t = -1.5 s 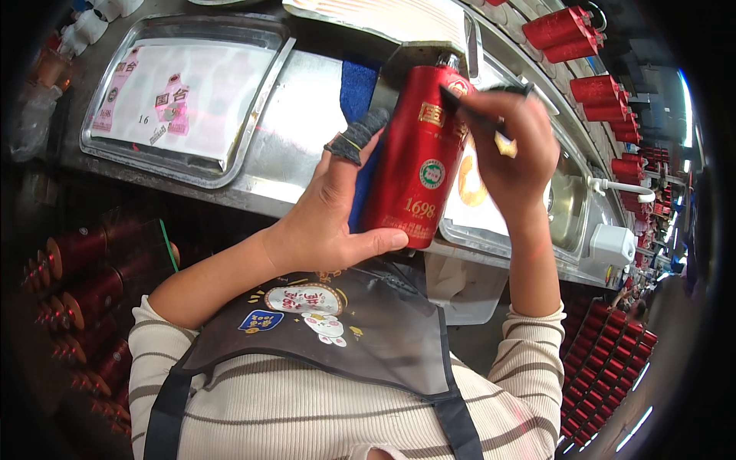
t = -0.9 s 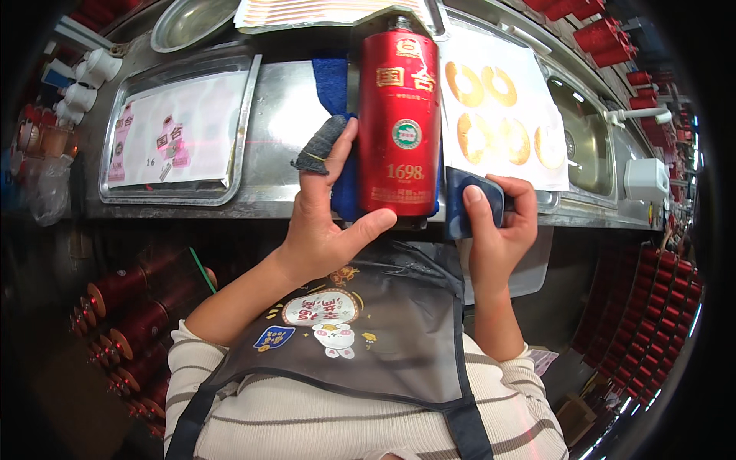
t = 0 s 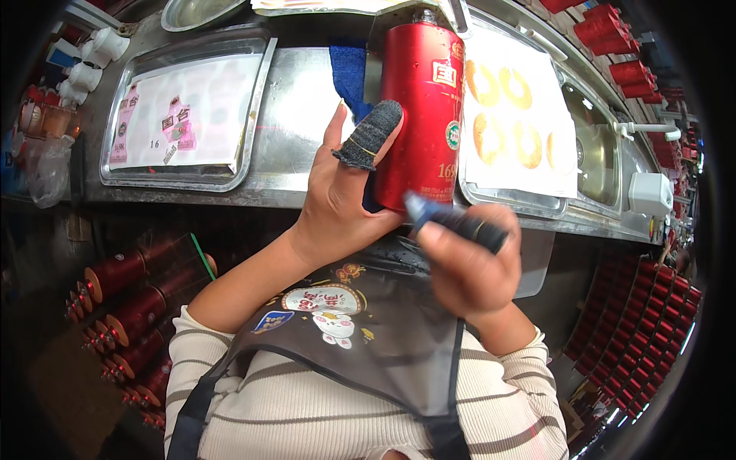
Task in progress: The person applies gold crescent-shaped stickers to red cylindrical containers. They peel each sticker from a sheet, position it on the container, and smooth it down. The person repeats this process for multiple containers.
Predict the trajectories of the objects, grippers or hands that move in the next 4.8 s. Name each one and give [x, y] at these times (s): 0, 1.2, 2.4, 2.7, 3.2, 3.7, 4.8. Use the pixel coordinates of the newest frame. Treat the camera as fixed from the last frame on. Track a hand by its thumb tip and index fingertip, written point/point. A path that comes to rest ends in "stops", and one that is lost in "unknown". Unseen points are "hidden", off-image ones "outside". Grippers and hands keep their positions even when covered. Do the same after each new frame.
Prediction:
dark blue squeegee card: [443, 219] [436, 204] [481, 118] [428, 176] [453, 209] [459, 214] [532, 105]
left hand: [413, 205]/[401, 116] [391, 205]/[372, 115] [398, 224]/[407, 176] [372, 225]/[366, 174] [400, 210]/[393, 135] [345, 149]/[324, 83] outside
right hand: [415, 251]/[406, 241] [434, 179]/[445, 163] [483, 95]/[496, 100] [434, 196]/[435, 186] [460, 196]/[472, 194] [469, 193]/[483, 191] [523, 60]/[525, 59]

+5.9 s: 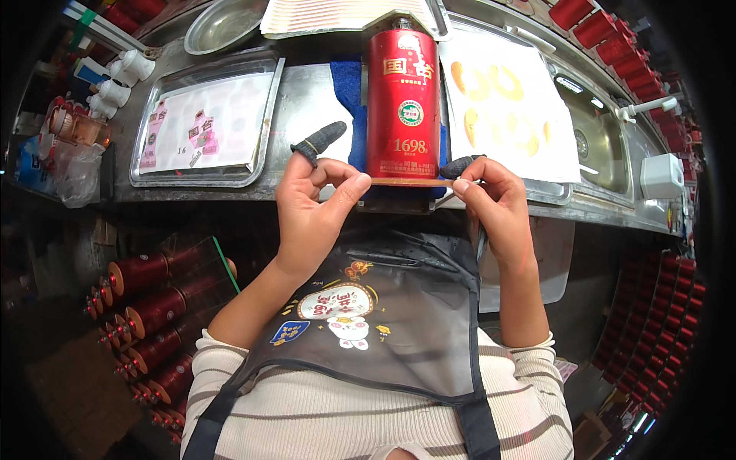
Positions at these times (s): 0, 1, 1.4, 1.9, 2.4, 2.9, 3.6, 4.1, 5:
dark blue squeegee card: [475, 230] [465, 237] [463, 239] [463, 239] [465, 234] [453, 236] [463, 244] [466, 240] hidden
thin gold strip sticker: [408, 182] [406, 185] [404, 184] [403, 185] [404, 187] [409, 186] [410, 183] [429, 186] [409, 182]
left hand: [365, 181]/[341, 134] [367, 178]/[348, 142] [367, 177]/[350, 142] [365, 178]/[349, 142] [361, 171]/[345, 123] [388, 175]/[363, 123] [416, 189]/[385, 157] [386, 203]/[383, 166] [381, 220]/[357, 220]
right hand: [456, 183]/[462, 191] [444, 185]/[450, 192] [439, 184]/[446, 192] [439, 184]/[446, 193] [448, 181]/[447, 180] [432, 180]/[442, 174] [442, 182]/[456, 171] [445, 180]/[462, 169] [433, 179]/[448, 171]

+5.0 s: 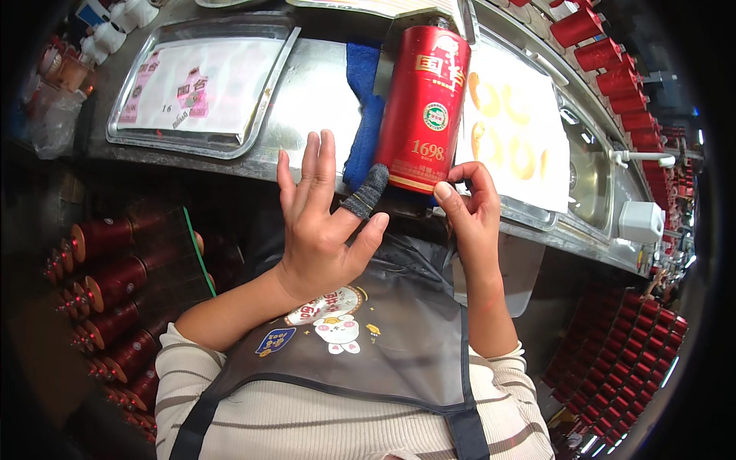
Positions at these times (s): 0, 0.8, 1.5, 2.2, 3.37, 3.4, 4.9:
left hand: [376, 219]/[349, 214] [433, 206]/[423, 192] [363, 211]/[379, 178] [421, 198]/[431, 176] [401, 187]/[417, 138] [398, 189]/[411, 140] [370, 206]/[375, 177]
right hand: [437, 185]/[451, 180] [446, 191]/[447, 175] [459, 201]/[465, 206] [447, 194]/[451, 197] [443, 198]/[443, 204] stops

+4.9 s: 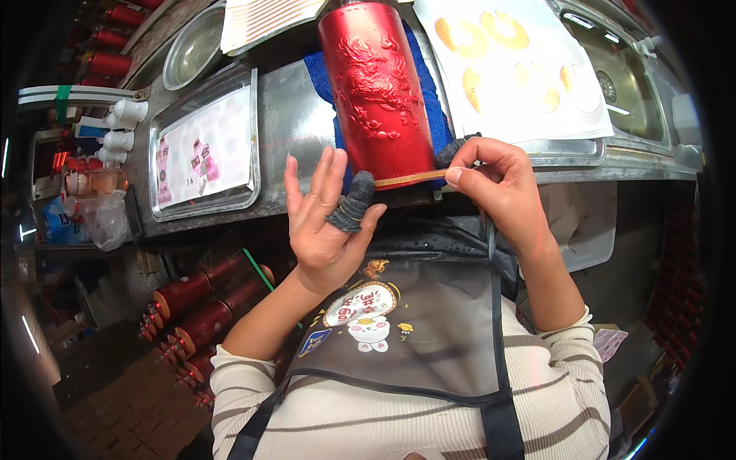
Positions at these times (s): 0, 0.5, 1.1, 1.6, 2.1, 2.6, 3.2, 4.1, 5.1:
red bottle with gold lettering: [376, 94] [372, 90] [380, 92] [379, 86] [380, 90] [377, 89] [372, 90] [372, 91] [376, 74]
dark blue squeegee card: [490, 233] [484, 228] [473, 233] [462, 237] hidden hidden hidden hidden hidden
thin gold strip sticker: [408, 178] [416, 175] [388, 181] [399, 180] [410, 179] [410, 178] [415, 178] [395, 185] [392, 179]
left hand: [379, 206]/[366, 179] [408, 182]/[397, 134] [381, 210]/[369, 182] [408, 182]/[416, 156] [379, 212]/[363, 180] [378, 219]/[368, 191] [373, 214]/[369, 186] [366, 216]/[365, 186] [405, 192]/[405, 169]
right hand: [451, 174]/[454, 180] [445, 170]/[447, 174] [400, 178]/[445, 158] [438, 174]/[444, 155] [382, 186]/[428, 136] [380, 181]/[425, 133] [389, 183]/[423, 136] [409, 174]/[421, 137] [446, 165]/[445, 137]

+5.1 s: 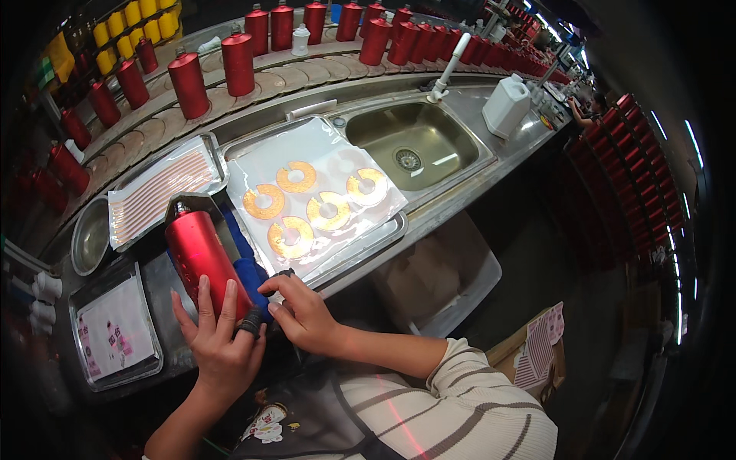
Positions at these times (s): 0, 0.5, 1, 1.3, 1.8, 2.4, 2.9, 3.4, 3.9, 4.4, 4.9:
red bottle with gold lettering: [205, 262] [211, 272] [211, 271] [206, 274] [209, 274] [197, 284] [248, 278] outside outside hidden hidden
dark blue squeegee card: hidden hidden hidden hidden hidden hidden hidden hidden hidden [271, 293] [295, 259]
thin gold strip sticker: [241, 328] [241, 326] [253, 321] [240, 325] [242, 329] [243, 326] [281, 320] hidden hidden hidden hidden
plain red bottle: hidden hidden hidden hidden hidden hidden hidden hidden hidden [68, 150] [111, 123]
left hand: [254, 333]/[245, 318] [230, 331]/[201, 298] [238, 328]/[204, 294] [236, 335]/[196, 292] [249, 328]/[198, 297] [172, 293]/[164, 275] [181, 214]/[185, 219] outside outside [83, 231]/[64, 238] [116, 102]/[90, 106]
right hand: [273, 305]/[263, 287] [278, 340]/[267, 323] [271, 352]/[246, 346] [257, 361]/[242, 355] [283, 338]/[275, 326] [294, 328]/[286, 316] [274, 335]/[250, 270] [232, 381]/[171, 362] [240, 355]/[195, 316] [266, 266]/[252, 263] [297, 244]/[292, 237]

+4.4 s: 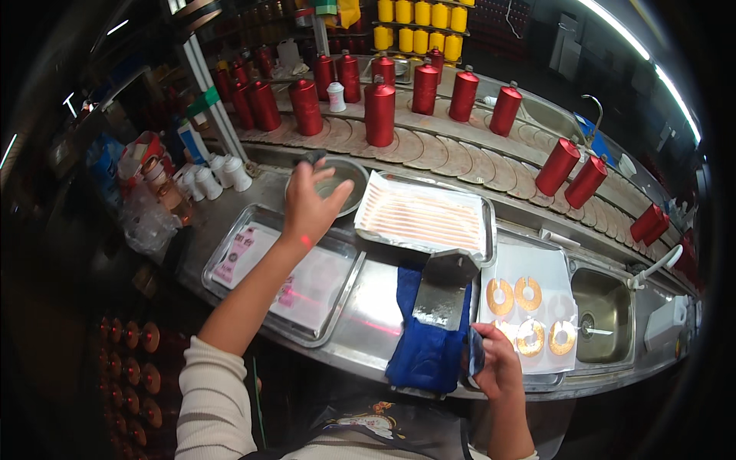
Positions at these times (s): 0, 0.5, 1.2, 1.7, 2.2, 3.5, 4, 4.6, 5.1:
dark blue squeegee card: [475, 354] [490, 339] [476, 325] [560, 303] [561, 305] [428, 343] hidden hidden hidden
plain red bottle: [379, 114] [402, 119] [416, 310] [401, 307] [400, 305] [385, 292] [384, 300] stops
gold crescent sticker: [528, 293] [528, 293] [528, 293] [545, 279] [558, 273] [405, 291] [398, 301] stops
left hand: [346, 186]/[319, 172] [413, 104]/[386, 85] [380, 352]/[405, 287] [398, 355]/[353, 286] [405, 345]/[375, 269] [375, 278]/[375, 252] [400, 319]/[376, 277] [396, 321]/[383, 276] [392, 310]/[381, 274]
right hand: [489, 336]/[476, 326] [500, 331]/[496, 322] [468, 326]/[467, 308] [550, 283]/[564, 278] [558, 276]/[559, 275] [429, 297]/[442, 258] [413, 323]/[432, 255] [413, 318]/[432, 255] [419, 305]/[430, 258]

